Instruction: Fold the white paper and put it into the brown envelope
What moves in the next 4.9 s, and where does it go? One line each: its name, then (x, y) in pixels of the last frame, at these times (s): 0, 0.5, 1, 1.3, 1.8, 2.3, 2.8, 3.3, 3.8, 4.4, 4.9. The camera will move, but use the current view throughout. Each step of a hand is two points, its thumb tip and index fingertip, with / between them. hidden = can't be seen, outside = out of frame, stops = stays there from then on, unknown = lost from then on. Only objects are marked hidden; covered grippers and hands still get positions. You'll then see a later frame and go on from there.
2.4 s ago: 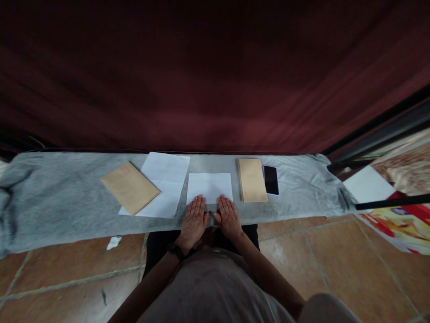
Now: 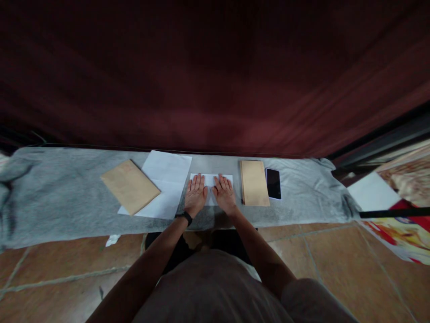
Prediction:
folded white paper: (211, 189) (211, 189) (212, 190) (212, 189) (216, 175) (211, 194) stops
left hand: (206, 189)/(203, 178) (198, 195)/(193, 183) (193, 194)/(191, 190) (195, 193)/(192, 192) (196, 187)/(197, 187) (195, 196)/(190, 181) (195, 194)/(192, 180) (213, 199)/(213, 187) (213, 192)/(213, 180) (213, 212)/(216, 199) (213, 225)/(214, 213)

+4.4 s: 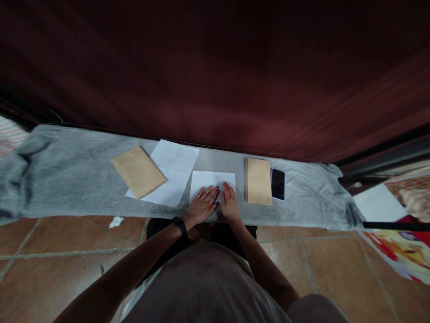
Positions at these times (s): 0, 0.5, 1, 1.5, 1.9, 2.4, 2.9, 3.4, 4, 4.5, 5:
left hand: (215, 204)/(220, 193) (214, 218)/(216, 206) (215, 217)/(218, 204) (214, 220)/(219, 204) (212, 222)/(218, 204) (211, 221)/(216, 204) (208, 210)/(208, 194) (218, 188)/(217, 176) stops
right hand: (223, 194)/(222, 184) (210, 198)/(205, 190) (211, 186)/(209, 176) (216, 189)/(215, 179) (221, 195)/(221, 184) (221, 199)/(222, 187) (220, 204)/(221, 192) stops

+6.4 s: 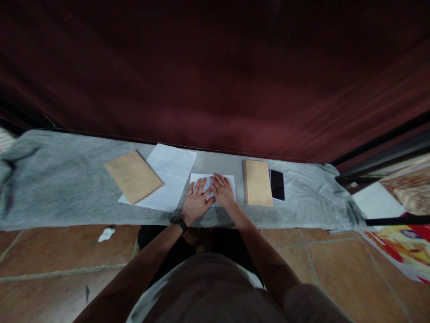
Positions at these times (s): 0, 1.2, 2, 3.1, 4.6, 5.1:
left hand: (213, 199)/(213, 187) (213, 196)/(212, 183) (213, 188)/(212, 177) (210, 201)/(213, 189) (203, 211)/(201, 196) (209, 220)/(214, 205)
right hand: (213, 186)/(211, 178) (219, 197)/(223, 186) (220, 198)/(225, 186) (208, 210)/(212, 197) (224, 216)/(232, 201) (212, 219)/(214, 205)

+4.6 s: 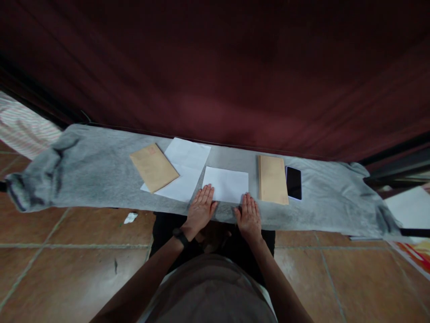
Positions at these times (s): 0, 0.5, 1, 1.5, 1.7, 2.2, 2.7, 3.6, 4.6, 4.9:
left hand: (216, 202)/(214, 188) (221, 211)/(226, 197) (217, 212)/(213, 196) (217, 215)/(211, 196) (217, 215)/(213, 197) (226, 206)/(227, 192) (219, 202)/(214, 188) (227, 196)/(225, 184) (217, 190)/(212, 178) (225, 186)/(225, 175)
right hand: (236, 209)/(244, 195) (224, 211)/(226, 197) (238, 215)/(244, 201) (227, 208)/(229, 194) (222, 208)/(222, 196) (229, 207)/(226, 194) (239, 206)/(243, 194) (227, 198)/(225, 186) (238, 193)/(242, 183) (229, 185)/(229, 175)

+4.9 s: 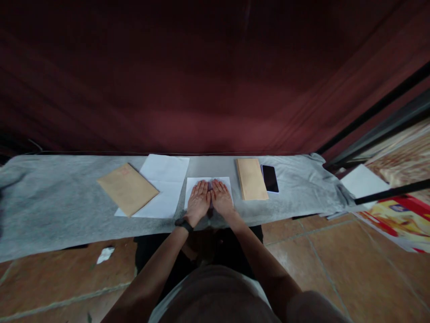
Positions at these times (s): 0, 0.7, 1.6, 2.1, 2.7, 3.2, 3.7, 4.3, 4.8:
left hand: (208, 195)/(207, 184) (202, 192)/(195, 182) (205, 191)/(205, 180) (200, 192)/(196, 180) (202, 191)/(199, 181) (211, 196)/(210, 185) (208, 203)/(203, 189) (206, 203)/(207, 192) (207, 195)/(210, 185)
right hand: (212, 193)/(211, 184) (221, 190)/(225, 181) (211, 187)/(215, 178) (219, 188)/(228, 180) (217, 200)/(221, 188) (217, 200)/(222, 189) (219, 200)/(226, 189) (210, 196)/(209, 187) (212, 195)/(211, 186)

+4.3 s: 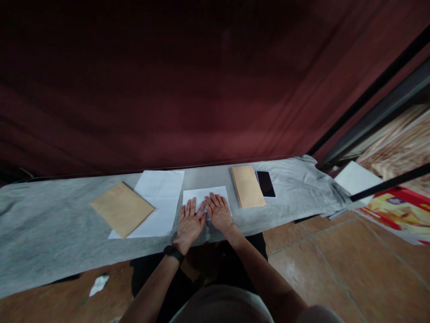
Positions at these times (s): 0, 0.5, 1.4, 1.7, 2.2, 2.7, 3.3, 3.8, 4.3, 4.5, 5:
left hand: (204, 215)/(204, 203) (205, 207)/(206, 196) (205, 215)/(206, 204) (205, 219)/(205, 206) (205, 218)/(201, 205) (205, 212)/(203, 201) (202, 213)/(197, 201) (204, 205)/(203, 194) (203, 205)/(204, 193) (203, 203)/(201, 192) (200, 204)/(197, 194)
right hand: (208, 207)/(206, 198) (209, 207)/(208, 197) (207, 203)/(207, 194) (212, 202)/(214, 192) (215, 204)/(221, 193) (212, 208)/(211, 197) (217, 211)/(221, 198) (217, 209)/(220, 197) (207, 202)/(207, 192) (209, 202)/(212, 191) (216, 204)/(223, 192)

